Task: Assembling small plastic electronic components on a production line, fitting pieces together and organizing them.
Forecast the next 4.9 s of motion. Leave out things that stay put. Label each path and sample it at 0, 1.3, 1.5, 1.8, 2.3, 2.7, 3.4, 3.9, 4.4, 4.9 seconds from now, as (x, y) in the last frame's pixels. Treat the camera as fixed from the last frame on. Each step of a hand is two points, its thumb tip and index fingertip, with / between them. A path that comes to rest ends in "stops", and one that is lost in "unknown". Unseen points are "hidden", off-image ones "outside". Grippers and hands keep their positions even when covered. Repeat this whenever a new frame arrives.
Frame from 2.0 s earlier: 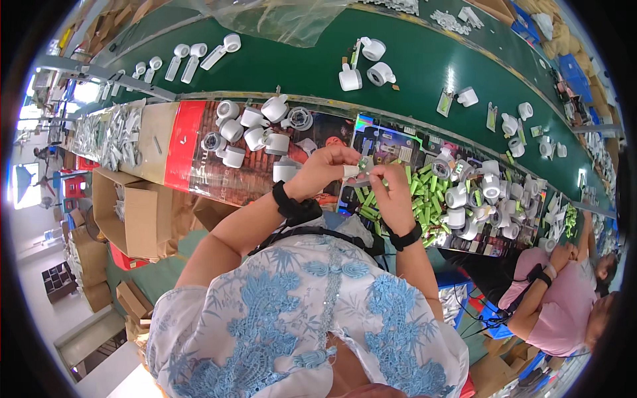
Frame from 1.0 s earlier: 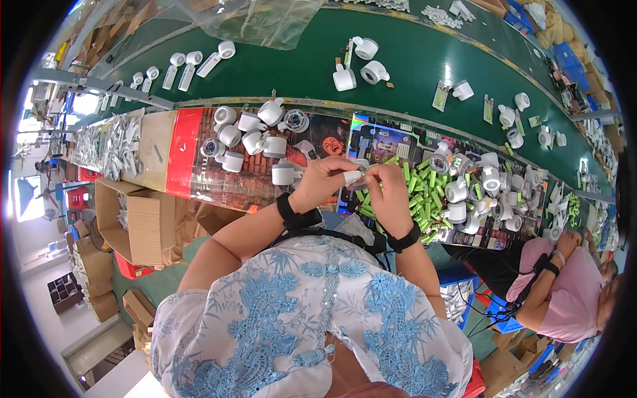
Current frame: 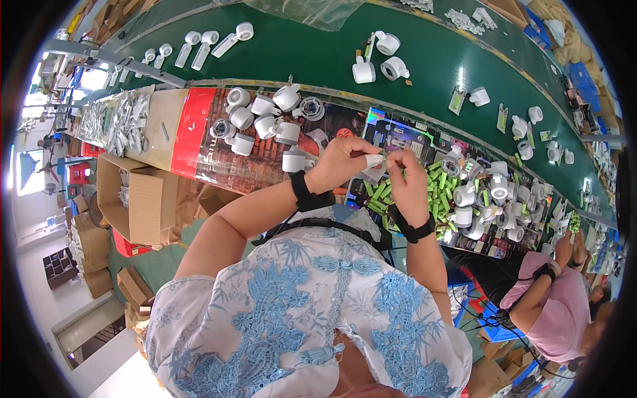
white plastic fan head: (294, 161) hidden hidden hidden (307, 150) (305, 152) (336, 173) (342, 173) (341, 177) (341, 183)
left hand: (375, 161)/(379, 153) (296, 173)/(307, 154) (301, 173)/(308, 150) (311, 172)/(326, 160) (335, 158)/(342, 152) (345, 161)/(352, 155) (348, 152)/(358, 143) (353, 153)/(360, 143) (349, 157)/(356, 147) (350, 162)/(356, 155)
right hand: (389, 163)/(391, 162) (527, 215)/(536, 208) (538, 195)/(542, 192) (541, 206)/(549, 208) (450, 183)/(451, 179) (421, 156)/(422, 154) (400, 148)/(399, 147) (375, 164)/(376, 163) (369, 167)/(368, 163) (366, 170)/(365, 168)

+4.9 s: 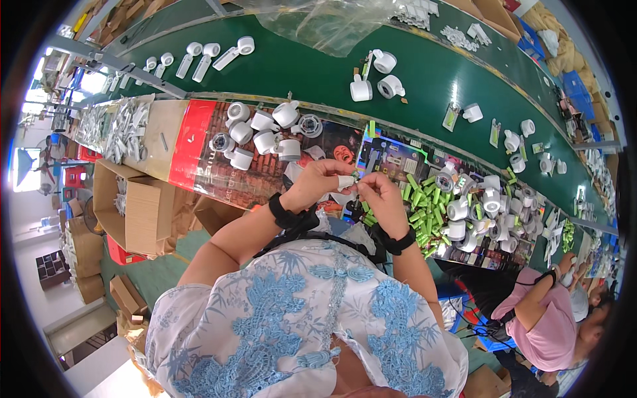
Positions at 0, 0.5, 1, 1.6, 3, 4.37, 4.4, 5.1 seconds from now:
white plastic fan head: (338, 200) (341, 201) (359, 200) (509, 223) hidden hidden hidden hidden
left hand: (346, 180)/(353, 173) (350, 183)/(355, 177) (350, 198)/(359, 182) (306, 170)/(325, 164) (289, 132)/(293, 124) (268, 140)/(274, 134) (269, 139)/(274, 134) (278, 130)/(284, 118)
right hand: (362, 187)/(361, 186) (362, 189)/(363, 187) (383, 197)/(384, 193) (522, 218)/(522, 217) (375, 151)/(373, 147) (373, 174)/(374, 172) stops

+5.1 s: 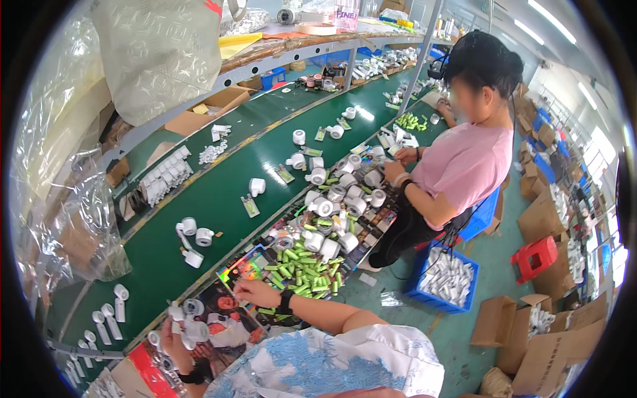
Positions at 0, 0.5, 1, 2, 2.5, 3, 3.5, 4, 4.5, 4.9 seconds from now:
white plastic fan head: (197, 331) (214, 326) (236, 325) (232, 319) (350, 205) hidden hidden hidden hidden hidden
white plastic fan head: (186, 340) (186, 340) (186, 340) (186, 340) (186, 340) (190, 335) (195, 329) (201, 322) (212, 328) (223, 334)
left hand: (175, 326)/(171, 317) (199, 312)/(196, 297) (228, 311)/(228, 300) (229, 316)/(224, 306) (197, 335)/(197, 324) (179, 324)/(178, 319) (196, 331)/(196, 329) (186, 322)/(184, 315) (198, 317)/(197, 308) (207, 323)/(208, 315)
right hand: (238, 295)/(239, 294) (236, 306)/(235, 307) (239, 307)/(239, 307) (234, 307)/(234, 304) (351, 177)/(352, 178) (350, 168)/(349, 161) (271, 267)/(268, 268) (287, 255)/(285, 252) (305, 275)/(304, 271) (295, 278)/(290, 274)

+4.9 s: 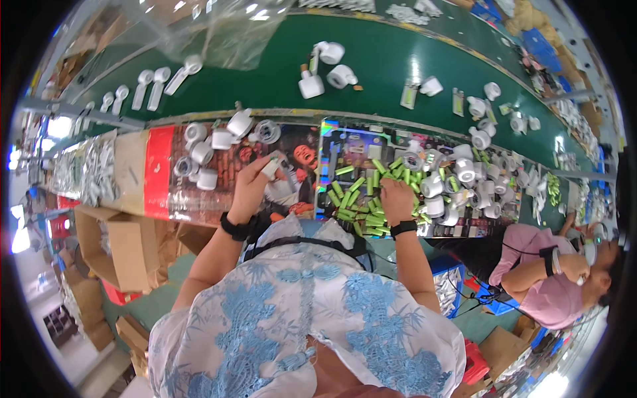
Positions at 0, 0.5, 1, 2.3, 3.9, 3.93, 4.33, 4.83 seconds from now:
white plastic fan head: (279, 189) (285, 181) (287, 195) (306, 191) (351, 187) (373, 183) hidden hidden
left hand: (272, 167)/(279, 157) (277, 161)/(285, 153) (285, 167)/(294, 165) (311, 169)/(316, 164) (304, 184)/(312, 170) (297, 180)/(305, 165) (259, 162)/(264, 158) (245, 149)/(246, 140)
right hand: (383, 190)/(384, 183) (380, 174)/(374, 168) (374, 167)/(372, 157) (343, 177)/(344, 174) (400, 184)/(399, 180) (422, 181)/(420, 177) (501, 175)/(502, 171) (427, 161)/(426, 153)

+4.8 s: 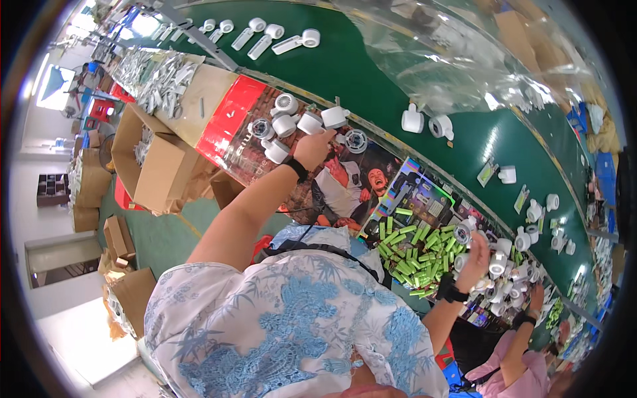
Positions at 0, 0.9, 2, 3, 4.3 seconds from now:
white plastic fan head: (311, 123) (345, 197) (365, 224) (521, 265) hidden
white plastic fan head: (355, 141) (355, 141) (355, 141) (355, 141) (364, 159)
left hand: (326, 145)/(330, 137) (345, 170)/(355, 166) (372, 208)/(379, 207) (306, 165)/(312, 161) (358, 149)/(362, 143)
right hand: (475, 242)/(477, 235) (385, 231)/(386, 227) (386, 218)/(388, 216) (527, 271)/(529, 269) (415, 227)/(416, 224)

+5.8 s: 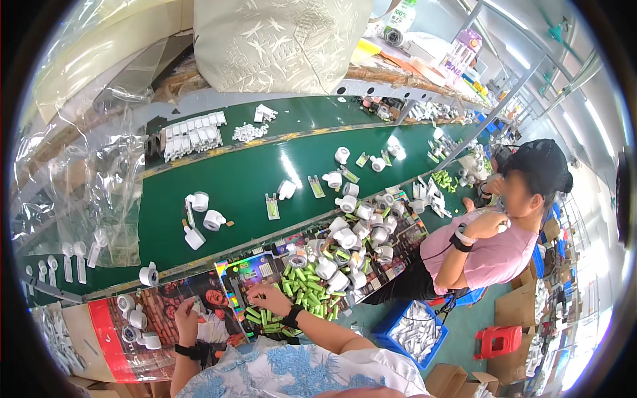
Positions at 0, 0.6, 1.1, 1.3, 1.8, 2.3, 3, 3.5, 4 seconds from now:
white plastic fan head: (202, 320) (204, 328) (204, 329) (205, 327) (213, 343) (203, 346) (235, 349) (232, 342) (230, 349)
left hand: (196, 309)/(197, 299) (196, 311)/(192, 305) (193, 314)/(191, 310) (194, 315)/(192, 310) (203, 320)/(208, 312) (229, 317)/(232, 312) (229, 328)/(230, 322) (225, 319)/(226, 312) (225, 321)/(226, 315)
right hand: (252, 302)/(251, 300) (254, 296)/(246, 289) (253, 299)/(244, 290) (254, 298)/(245, 289) (246, 310)/(242, 302) (241, 311)/(242, 308) (239, 324)/(238, 321) (237, 317)/(239, 313) (235, 318)/(237, 315)

